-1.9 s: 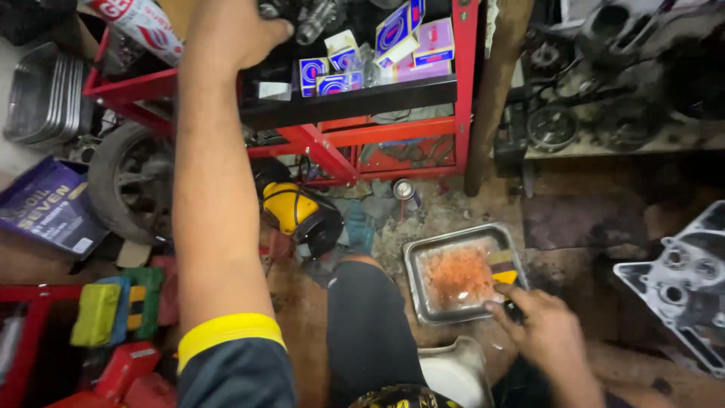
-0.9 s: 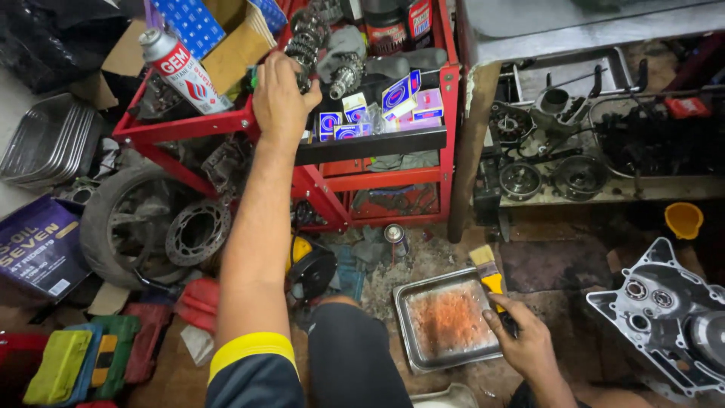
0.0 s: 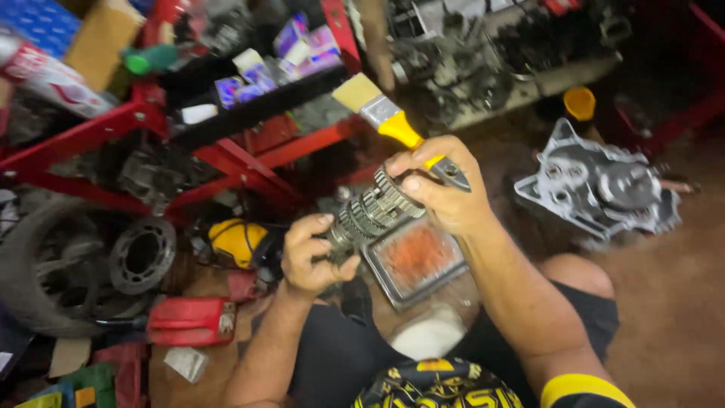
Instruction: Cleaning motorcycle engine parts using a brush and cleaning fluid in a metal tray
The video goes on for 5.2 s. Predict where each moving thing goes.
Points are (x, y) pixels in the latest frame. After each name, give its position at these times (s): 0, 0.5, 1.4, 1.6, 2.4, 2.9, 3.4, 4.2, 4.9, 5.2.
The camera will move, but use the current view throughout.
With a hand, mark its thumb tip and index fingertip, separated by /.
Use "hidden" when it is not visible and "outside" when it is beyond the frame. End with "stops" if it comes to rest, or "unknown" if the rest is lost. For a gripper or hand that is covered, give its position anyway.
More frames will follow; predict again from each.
yellow-handled paintbrush: (399, 129) (451, 168) (451, 261) (444, 267) (428, 234) (417, 230) (418, 238) (414, 253) (439, 251) (440, 241)
transmission gear shaft: (374, 211) (399, 235) (415, 259) (413, 268) (406, 251) (414, 252) (415, 255) (409, 250) (416, 254) (416, 253)
left hand: (359, 259)/(322, 246) (348, 245)/(346, 221) (403, 239)/(405, 241) (401, 245)/(402, 248) (418, 250)/(399, 247) (421, 255)/(406, 248) (427, 252)/(405, 247) (414, 265)/(403, 249) (425, 254)/(405, 247) (426, 255)/(412, 250)
right hand: (405, 184)/(416, 158) (439, 245)/(458, 212) (439, 278)/(442, 270) (432, 289)/(432, 277) (420, 237)/(419, 232) (413, 235)/(407, 231) (418, 246)/(412, 241) (412, 258)/(409, 251) (434, 252)/(431, 244) (436, 247)/(430, 242)

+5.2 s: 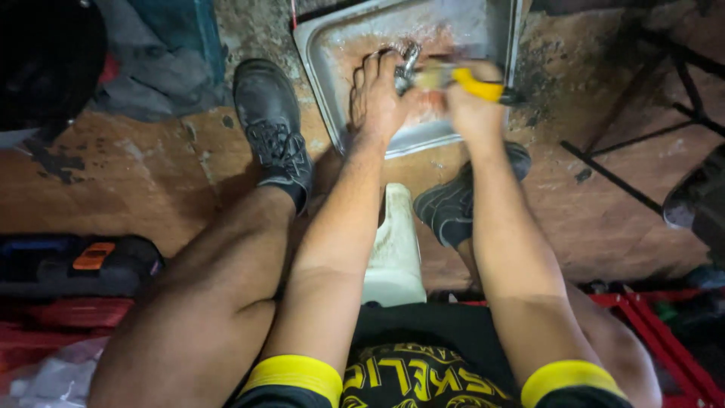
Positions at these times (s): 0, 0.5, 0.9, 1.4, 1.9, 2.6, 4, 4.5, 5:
yellow-handled paintbrush: (464, 79) (467, 75) (434, 70) (432, 97) (439, 100) (402, 86) (455, 99) (439, 111) (410, 96)
transmission gear shaft: (406, 70) (405, 69) (406, 76) (396, 80) (383, 83) (379, 50) (403, 83) (401, 88) (380, 56)
left hand: (422, 86)/(400, 59) (421, 80)/(399, 60) (423, 82)/(400, 69) (409, 101)/(383, 59) (373, 70)/(357, 54) (411, 118)/(379, 53) (415, 114)/(385, 47) (400, 104)/(396, 81) (373, 57)/(363, 45)
right hand: (451, 87)/(446, 71) (457, 66)/(462, 37) (423, 69)/(426, 58) (414, 95)/(420, 90) (414, 99)/(419, 97) (406, 85)/(410, 78) (440, 92)/(455, 97) (431, 113)/(436, 121) (403, 89)/(417, 79)

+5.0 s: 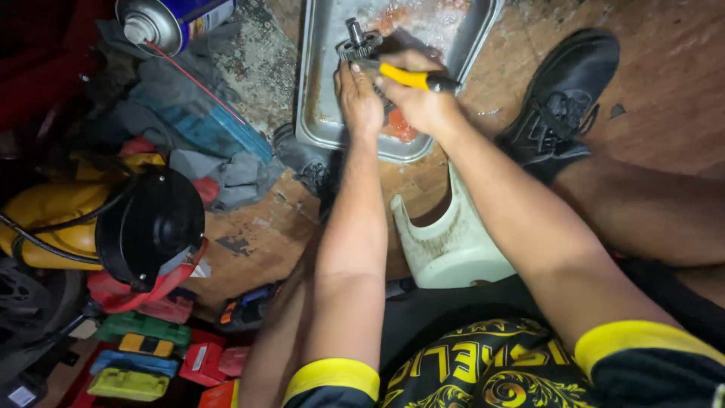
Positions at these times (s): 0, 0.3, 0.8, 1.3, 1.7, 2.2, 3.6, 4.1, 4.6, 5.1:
yellow-handled paintbrush: (399, 75) (405, 68) (460, 10) (438, 22) (400, 84) (425, 81) (448, 84) (432, 131) (391, 155) (433, 119)
transmission gear shaft: (362, 54) (375, 60) (390, 57) (382, 59) (360, 59) (368, 75) (387, 78) (373, 112) (339, 140) (351, 119)
left hand: (353, 64)/(347, 56) (347, 66)/(347, 55) (413, 82)/(369, 53) (406, 79)/(358, 57) (387, 76)/(349, 64) (363, 79)/(346, 71) (414, 113)/(381, 44) (371, 125)/(328, 86) (305, 136)/(312, 133) (334, 109)/(345, 99)
right hand: (389, 73)/(395, 56) (392, 65)/(397, 61) (427, 25)/(432, 15) (425, 50)/(431, 36) (396, 80)/(398, 76) (409, 96)/(403, 86) (433, 86)/(428, 72) (411, 144)/(405, 125) (380, 169)/(381, 154) (417, 121)/(410, 118)

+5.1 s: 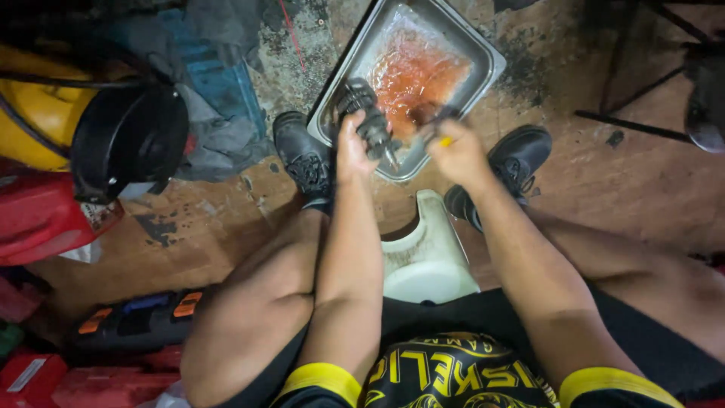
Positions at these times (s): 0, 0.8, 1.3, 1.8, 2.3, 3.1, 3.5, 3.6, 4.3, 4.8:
yellow-handled paintbrush: (443, 138) (437, 100) (422, 91) (424, 116) (441, 120) (458, 115) (464, 117) (461, 113) (439, 120) (455, 111)
transmission gear shaft: (369, 120) (389, 120) (398, 133) (395, 113) (399, 111) (417, 101) (419, 93) (414, 87) (395, 101) (383, 91)
left hand: (362, 104)/(368, 103) (394, 116)/(379, 99) (394, 104)/(403, 102) (371, 85)/(399, 93) (366, 97)/(403, 101) (380, 89)/(417, 82) (379, 81)/(417, 72) (375, 80)/(414, 69) (368, 89)/(385, 93) (356, 72)/(356, 81)
right hand: (429, 137)/(426, 132) (431, 101)/(431, 85) (411, 93)/(412, 81) (421, 114)/(419, 103) (433, 121)/(426, 105) (419, 130)/(454, 96) (422, 120)/(454, 94) (422, 121)/(449, 96) (431, 121)/(433, 112) (443, 119)/(445, 112)

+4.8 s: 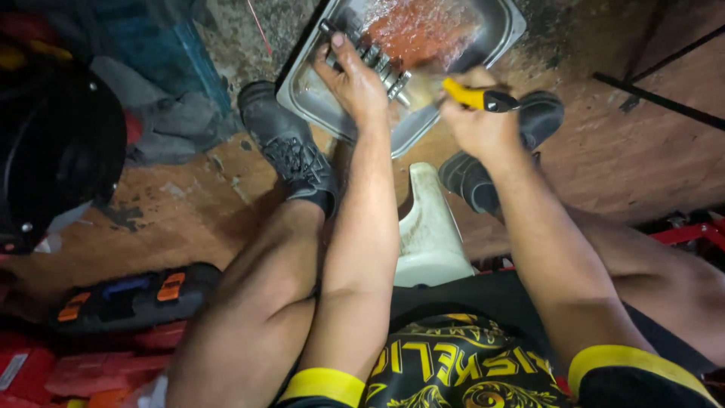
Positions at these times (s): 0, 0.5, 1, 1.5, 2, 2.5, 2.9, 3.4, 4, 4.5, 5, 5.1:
yellow-handled paintbrush: (460, 93) (458, 93) (439, 109) (445, 127) (439, 96) (449, 115) (470, 62) (446, 42) (440, 78) (462, 85) (501, 140) (511, 166)
transmission gear shaft: (372, 63) (366, 67) (370, 69) (365, 69) (367, 72) (371, 66) (368, 68) (411, 93) (378, 97) (404, 91) (428, 119) (435, 135)
left hand: (336, 42)/(336, 47) (330, 47)/(329, 50) (330, 47)/(331, 48) (323, 48)/(326, 47) (316, 55)/(338, 38) (329, 46)/(328, 42) (326, 34)/(328, 26) (390, 50)/(385, 53) (329, 64)/(381, 69) (368, 62)/(402, 48) (392, 75)/(417, 64) (396, 77)/(416, 68)
right hand: (446, 102)/(448, 94) (439, 97)/(446, 87) (430, 110)/(438, 107) (428, 123)/(440, 120) (440, 100)/(435, 78) (440, 112)/(436, 105) (450, 66)/(467, 60) (435, 67)/(438, 49) (430, 83)/(431, 61) (450, 90)/(449, 75) (492, 143)/(500, 111) (494, 160)/(511, 138)

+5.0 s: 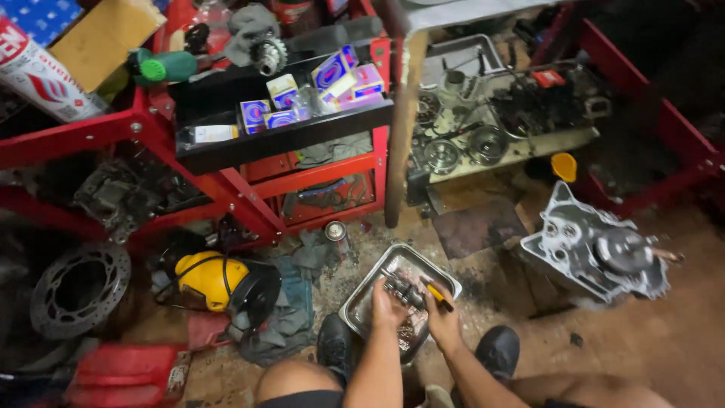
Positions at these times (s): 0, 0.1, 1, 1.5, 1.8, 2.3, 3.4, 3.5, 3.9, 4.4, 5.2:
yellow-handled paintbrush: (435, 294) (436, 295) (430, 292) (441, 291) (426, 296) (413, 296) (418, 281) (409, 290) (429, 312) (437, 302) (422, 302)
transmission gear shaft: (403, 291) (406, 293) (397, 283) (385, 303) (390, 311) (399, 315) (398, 324) (397, 323) (379, 309) stops
left hand: (386, 275)/(399, 276) (387, 274)/(398, 277) (368, 267)/(384, 272) (361, 282)/(382, 293) (374, 294)/(386, 294) (388, 294)/(400, 303) (388, 307)/(400, 310) (387, 303)/(400, 306) (363, 300)/(374, 296) stops
right hand: (430, 292)/(430, 281) (426, 291)/(429, 279) (422, 291)/(426, 280) (431, 292)/(434, 285) (419, 301)/(420, 305) (406, 296)/(405, 292) (405, 285)/(405, 282) (404, 290)/(403, 285) (418, 311)/(418, 307) (424, 303)/(422, 302) (421, 303)/(421, 298)

